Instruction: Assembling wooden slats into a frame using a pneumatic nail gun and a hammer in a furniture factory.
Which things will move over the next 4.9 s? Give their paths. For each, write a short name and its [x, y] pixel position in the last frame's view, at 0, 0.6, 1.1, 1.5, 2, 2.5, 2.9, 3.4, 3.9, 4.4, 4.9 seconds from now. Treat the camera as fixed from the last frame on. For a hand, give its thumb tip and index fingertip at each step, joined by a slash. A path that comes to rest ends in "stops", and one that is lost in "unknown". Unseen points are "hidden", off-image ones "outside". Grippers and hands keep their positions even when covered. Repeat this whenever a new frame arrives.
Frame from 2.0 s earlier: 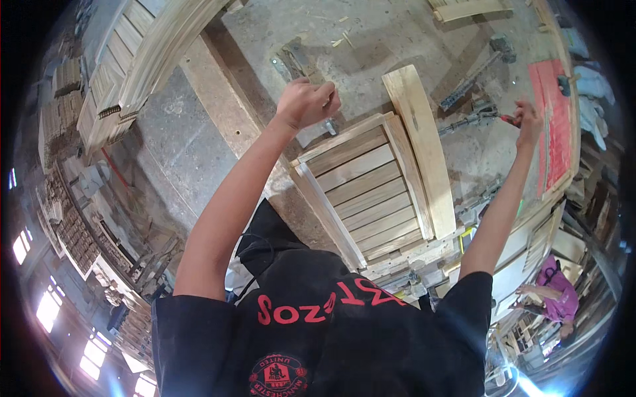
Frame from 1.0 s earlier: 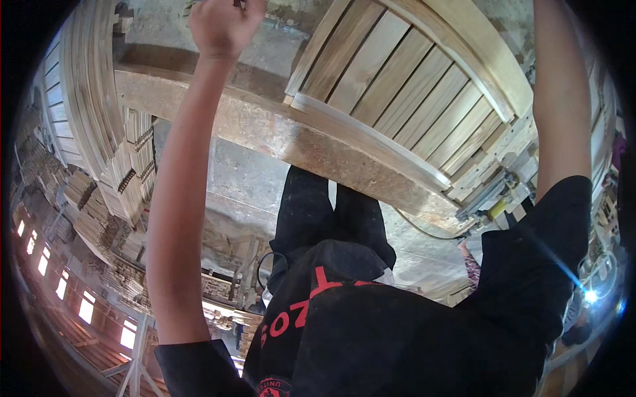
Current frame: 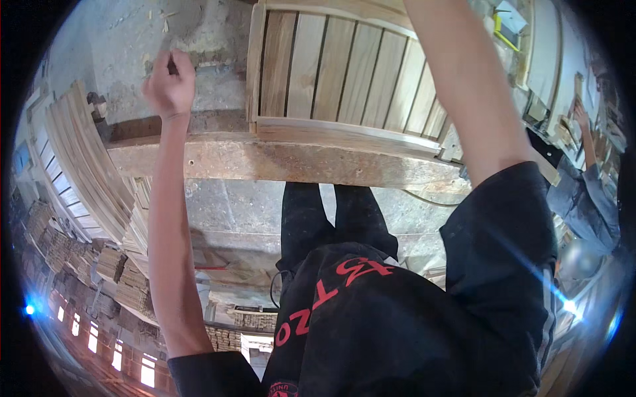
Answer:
yellow and grey pneumatic nail gun: [494, 147] [494, 147] [496, 137] [493, 99] [486, 95] [464, 69] [456, 65] [392, 28] [335, 12] [330, 19] [318, 145]
left hand: [182, 43]/[181, 56] [184, 49]/[181, 61] [186, 49]/[182, 60] [188, 56]/[181, 66] [193, 54]/[186, 64] [206, 40]/[192, 68] [208, 40]/[196, 67] [213, 39]/[205, 60] [215, 39]/[209, 55] [213, 40]/[208, 54] [203, 38]/[203, 46]
right hand: outside [503, 140]/[509, 137] [506, 140]/[505, 140] [490, 93]/[484, 95] [484, 90]/[481, 93] [460, 70]/[462, 80] [449, 65]/[453, 74] [385, 34]/[393, 40] [330, 17]/[343, 22] [331, 31]/[346, 37] [337, 168]/[326, 132]

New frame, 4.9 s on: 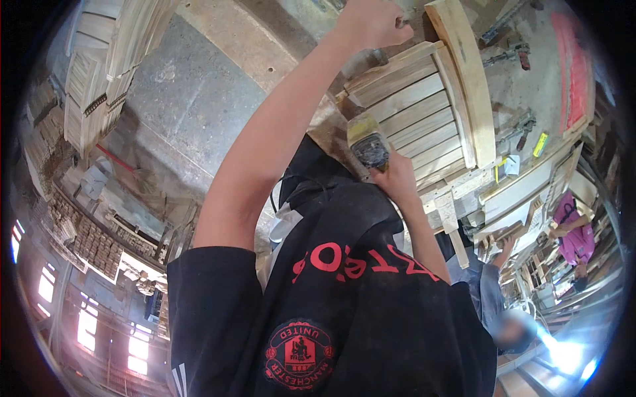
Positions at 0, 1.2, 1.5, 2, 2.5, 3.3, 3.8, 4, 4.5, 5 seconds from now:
yellow and grey pneumatic nail gun: [368, 145] [370, 166] [375, 174] [391, 195] [389, 195] [406, 211] [405, 209] [412, 210] [427, 210] [428, 214]
left hand: [406, 30]/[390, 26] [401, 19]/[382, 22] [388, 13]/[364, 14] [389, 10]/[368, 12] [385, 8]/[363, 10] [384, 4]/[363, 9] [375, 1]/[357, 3] outside/[355, 0] [326, 27]/[316, 17] [469, 137]/[468, 131]
right hand: [370, 169]/[380, 143] [372, 188]/[387, 172] [377, 197]/[393, 180] [395, 217]/[407, 198] [393, 218]/[405, 201] [402, 227]/[412, 217] [400, 228]/[410, 219] [405, 227]/[409, 224] [433, 222]/[432, 222] [422, 211]/[420, 206]

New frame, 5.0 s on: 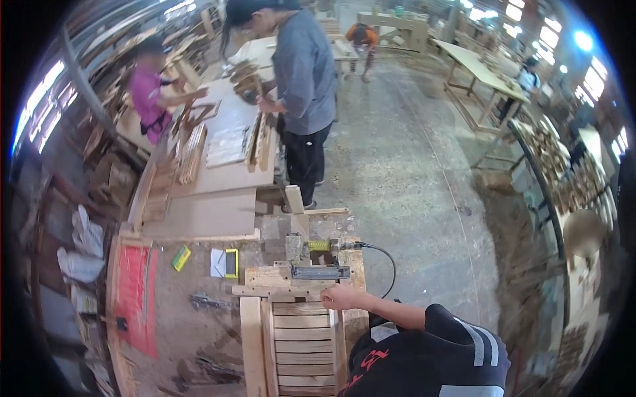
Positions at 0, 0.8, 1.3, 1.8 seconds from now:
metal toggle clamp with red handle: [219, 371] [219, 371] [219, 371] [201, 370]
left hand: [258, 308]/[257, 308] outside [224, 379]/[220, 384] [148, 351]/[153, 352]
right hand: [325, 305]/[325, 302] [285, 345]/[282, 345] [226, 313]/[213, 306] [203, 306]/[204, 308]

